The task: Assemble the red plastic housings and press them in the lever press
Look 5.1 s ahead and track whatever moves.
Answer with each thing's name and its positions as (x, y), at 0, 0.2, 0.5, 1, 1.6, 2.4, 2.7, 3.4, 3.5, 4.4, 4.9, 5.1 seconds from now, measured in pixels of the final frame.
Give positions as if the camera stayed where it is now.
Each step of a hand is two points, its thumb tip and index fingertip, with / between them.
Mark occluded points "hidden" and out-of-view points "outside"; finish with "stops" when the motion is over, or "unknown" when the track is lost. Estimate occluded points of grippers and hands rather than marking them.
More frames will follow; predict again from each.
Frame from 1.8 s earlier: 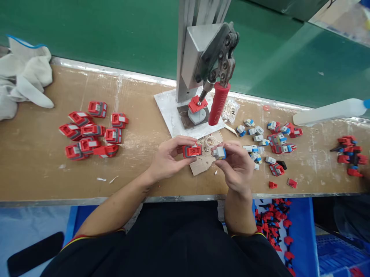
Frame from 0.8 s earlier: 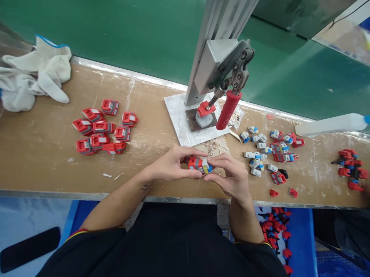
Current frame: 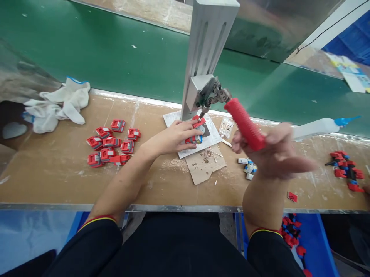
red press lever handle: (245, 124) (241, 33) (244, 6) (244, 6) (244, 6) (244, 6) (244, 6) outside (289, 22) (255, 115) (283, 46) (285, 20)
assembled red housing with insert: (198, 122) (198, 122) (198, 122) (226, 115) (239, 120) (238, 106) (287, 113) stops
red plastic housing: (190, 139) (191, 139) (191, 139) (186, 130) (187, 127) (183, 122) (188, 124) (180, 120) (176, 124) (175, 123) (178, 120) (182, 121)
grey and blue plastic insert: (198, 139) (199, 139) (199, 140) (194, 130) (193, 128) (190, 120) (195, 120) (181, 115) (172, 116) (180, 124) (184, 128) hidden
left hand: (195, 145)/(202, 136) (195, 146)/(202, 136) (196, 146)/(203, 137) (193, 139)/(197, 125) (192, 136)/(194, 123) (192, 128)/(188, 121) (197, 128)/(191, 122) (190, 122)/(179, 114) (181, 120)/(172, 115) (178, 128)/(174, 118) (182, 124)/(182, 123) (190, 128)/(187, 124)

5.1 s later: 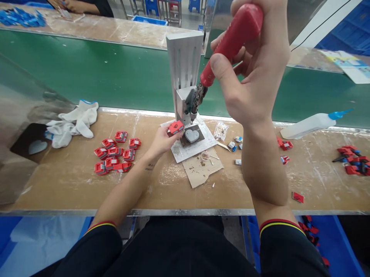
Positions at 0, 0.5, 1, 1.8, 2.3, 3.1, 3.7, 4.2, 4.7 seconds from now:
red press lever handle: (231, 44) (233, 58) (223, 122) (211, 132) (203, 125) stops
red plastic housing: (175, 128) (191, 127) stops
red plastic housing: (135, 143) (135, 143) (135, 143) (135, 143) (135, 143) (142, 136) (187, 155) (189, 160) (190, 162)
cotton swab: (212, 157) (212, 157) (212, 157) hidden hidden (214, 158) (210, 159) (213, 154) (201, 157)
left hand: (184, 134)/(181, 130) (191, 133)/(191, 125) (192, 133)/(192, 126) (192, 133)/(192, 122) (192, 134)/(192, 124) (150, 143)/(143, 132) (192, 161)/(188, 151) (196, 165)/(192, 157) (198, 167)/(193, 157)
right hand: (217, 62)/(223, 36) (220, 71)/(229, 53) (215, 128)/(220, 115) (196, 134)/(197, 127) (192, 121)/(197, 132) (211, 161)/(213, 152) (207, 158)/(208, 163) (215, 152)/(220, 156) (206, 153)/(214, 157)

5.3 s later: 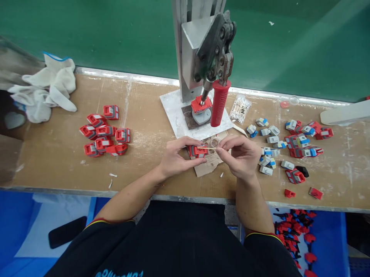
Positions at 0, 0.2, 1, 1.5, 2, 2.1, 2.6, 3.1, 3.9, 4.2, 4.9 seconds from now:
red plastic housing: (198, 152) (196, 151) (197, 146) (197, 147) (197, 146) (196, 146) (196, 147) (195, 138) (188, 142) (188, 142) (187, 140)
grey and blue plastic insert: (259, 151) (259, 151) (259, 151) (259, 151) (259, 151) (259, 151) (259, 151) (259, 151) (221, 153) (208, 147) (196, 147)
cotton swab: (208, 148) (210, 147) (222, 142) (208, 152) (206, 151) (208, 151) (227, 143) stops
left hand: (208, 161)/(202, 146) (207, 159)/(201, 146) (205, 155)/(200, 143) (205, 155)/(201, 145) (205, 154)/(200, 145) (205, 154)/(201, 145) (204, 154)/(200, 145) (197, 146)/(192, 134) (199, 151)/(194, 134) (200, 153)/(198, 134) (200, 151)/(200, 134)
right hand: (215, 147)/(223, 153) (218, 147)/(225, 154) (224, 144)/(226, 149) (215, 151)/(223, 156) (214, 150)/(220, 155) (216, 150)/(222, 155) (234, 143)/(240, 150) (278, 143)/(281, 144) (216, 161)/(221, 149) (205, 151)/(212, 143) (202, 147)/(192, 147)

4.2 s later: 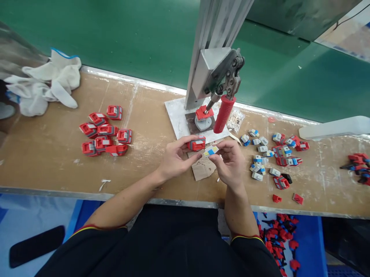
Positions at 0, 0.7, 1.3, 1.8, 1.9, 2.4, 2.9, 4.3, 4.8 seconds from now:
red press lever handle: (223, 115) (223, 115) (223, 115) (223, 115) (223, 115) (223, 115) (313, 104) hidden hidden
red plastic housing: (204, 113) (204, 113) (204, 113) (204, 113) (204, 113) (204, 113) (204, 113) (244, 95) (333, 101)
grey and blue plastic insert: hidden hidden hidden hidden hidden hidden hidden (252, 89) (271, 89)
red plastic housing: (197, 144) (196, 142) (198, 145) (213, 172) (212, 173) (183, 139) (188, 124) (176, 101) (181, 110)
grey and blue plastic insert: (212, 151) (201, 150) (199, 155) (215, 181) (215, 182) (188, 148) hidden (181, 100) (185, 103)
left hand: (203, 156)/(201, 139) (202, 154)/(204, 139) (201, 161)/(203, 146) (211, 187)/(216, 163) (212, 188)/(216, 165) (189, 152)/(191, 114) (192, 133)/(205, 115) (184, 93)/(183, 96) (186, 107)/(185, 100)
right hand: (208, 154)/(214, 148) (205, 151)/(197, 150) (200, 164)/(201, 162) (232, 167)/(200, 165) (231, 164)/(199, 166) (277, 159)/(240, 141) unknown

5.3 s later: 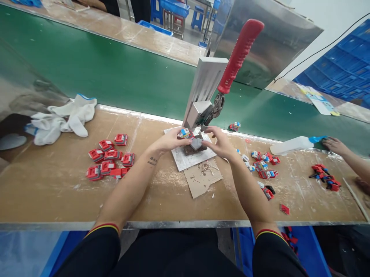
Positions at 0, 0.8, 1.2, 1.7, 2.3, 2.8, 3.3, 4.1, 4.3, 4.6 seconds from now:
red press lever handle: (239, 56) (239, 56) (239, 56) (239, 56) (264, 89) (236, 142) (227, 144) (232, 141) stops
red plastic housing: (182, 135) (186, 141) (202, 141) (194, 142) (198, 136) stops
grey and blue plastic insert: (185, 132) (192, 140) (206, 145) hidden hidden hidden hidden hidden hidden hidden
left hand: (193, 140)/(192, 136) (189, 147)/(190, 142) (203, 149)/(199, 136) (195, 147)/(196, 139) (199, 140)/(198, 132) stops
right hand: (201, 141)/(202, 135) (229, 139)/(229, 135) (207, 148)/(207, 149) (245, 119)/(240, 120) (254, 95)/(275, 71) (229, 148)/(236, 148) (219, 142)/(218, 131) (222, 135)/(218, 130) stops

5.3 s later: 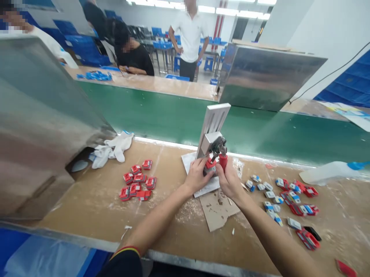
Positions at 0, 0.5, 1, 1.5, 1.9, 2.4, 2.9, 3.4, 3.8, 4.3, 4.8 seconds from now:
red plastic housing: (143, 195) (143, 195) (140, 190) (203, 185) (202, 188) (211, 200) (210, 199) (207, 197) (207, 196) (207, 198) (203, 192)
cotton swab: (231, 195) (231, 195) (231, 195) (226, 193) (225, 194) (221, 199) (222, 198) (226, 195) (220, 202) (220, 201) (225, 194)
left hand: (211, 170)/(210, 157) (146, 197)/(150, 186) (146, 196)/(141, 196) (210, 193)/(204, 181) (209, 195)/(203, 183) (218, 208)/(213, 194) (218, 207)/(213, 194) (213, 203)/(209, 192) (214, 202)/(211, 193) (214, 202)/(210, 193) (212, 203)/(207, 190)
right hand: (218, 164)/(216, 159) (255, 191)/(252, 190) (251, 193)/(249, 194) (228, 192)/(225, 196) (226, 194)/(227, 198) (226, 199)/(231, 202) (226, 198)/(231, 203) (226, 193)/(227, 200) (226, 201)/(232, 205) (224, 199)/(228, 205) (226, 196)/(226, 197)

